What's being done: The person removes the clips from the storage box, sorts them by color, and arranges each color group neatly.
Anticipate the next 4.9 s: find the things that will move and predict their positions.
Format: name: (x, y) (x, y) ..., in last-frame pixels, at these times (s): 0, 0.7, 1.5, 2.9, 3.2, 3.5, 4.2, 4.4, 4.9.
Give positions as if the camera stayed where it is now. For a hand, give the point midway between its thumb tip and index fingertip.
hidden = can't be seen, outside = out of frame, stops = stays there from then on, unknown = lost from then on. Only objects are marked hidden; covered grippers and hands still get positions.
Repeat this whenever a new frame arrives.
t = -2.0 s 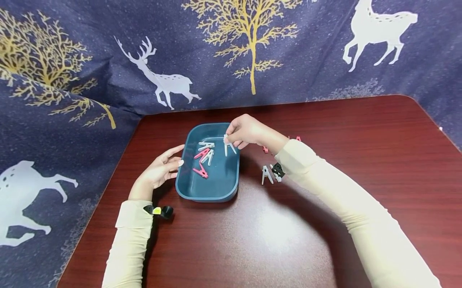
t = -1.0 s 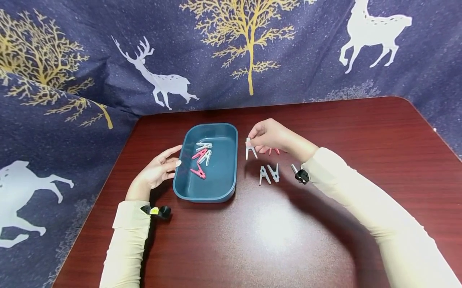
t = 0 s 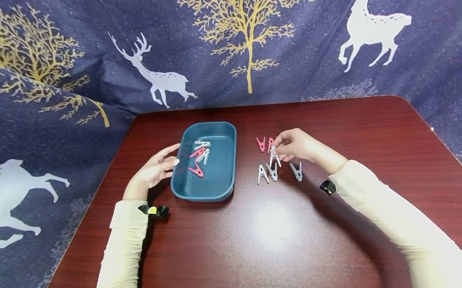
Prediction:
pale white clothespin: (274, 157) (286, 168) stops
right hand: (274, 150) (286, 163) (287, 167) (284, 161) (277, 158) (267, 152) (236, 146) (222, 149) (206, 156)

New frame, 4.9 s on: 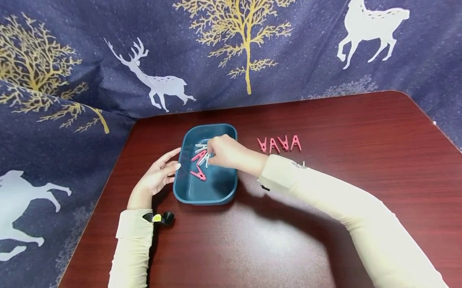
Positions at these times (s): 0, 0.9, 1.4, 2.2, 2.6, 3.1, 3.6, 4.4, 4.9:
pink clothespin: (199, 174) (199, 174) (199, 174) (195, 173) (196, 173) (196, 174) (195, 173) (193, 168) (195, 162)
right hand: (207, 159) (191, 166) (192, 176) (196, 177) (198, 177) (199, 175) (200, 177) (196, 174) (195, 165)

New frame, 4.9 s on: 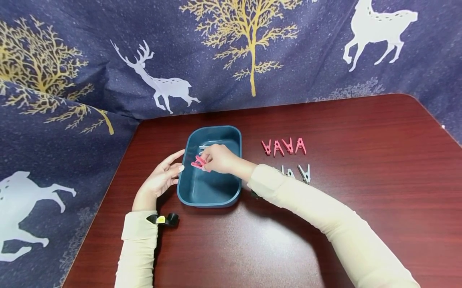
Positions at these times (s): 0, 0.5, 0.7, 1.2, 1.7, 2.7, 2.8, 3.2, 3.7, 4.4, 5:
pink clothespin: (199, 164) (200, 161) (202, 160) (209, 158) (222, 156) (251, 151) (255, 150) (263, 146) (277, 141) (296, 138) (305, 139)
right hand: (200, 167) (200, 163) (202, 162) (209, 160) (222, 157) (251, 151) (256, 149) (265, 145) (281, 139) (297, 134) (307, 135)

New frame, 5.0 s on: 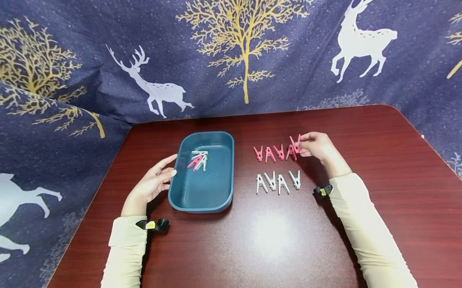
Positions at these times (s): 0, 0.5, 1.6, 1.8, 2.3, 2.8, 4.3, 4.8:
pink clothespin: (296, 145) (300, 147) (302, 151) stops
right hand: (298, 142) (303, 145) (303, 150) (303, 150) (303, 150) (304, 149) (305, 136) (285, 133)

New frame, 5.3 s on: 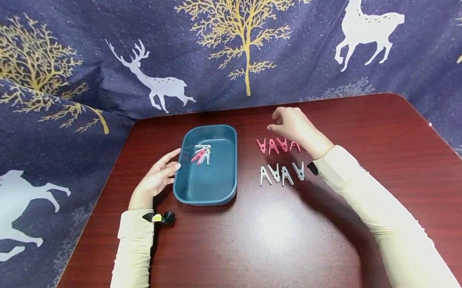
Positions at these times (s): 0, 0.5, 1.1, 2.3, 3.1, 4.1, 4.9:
right hand: (271, 123) (253, 125) (229, 132) (205, 147) (203, 151) (208, 155) (207, 154)

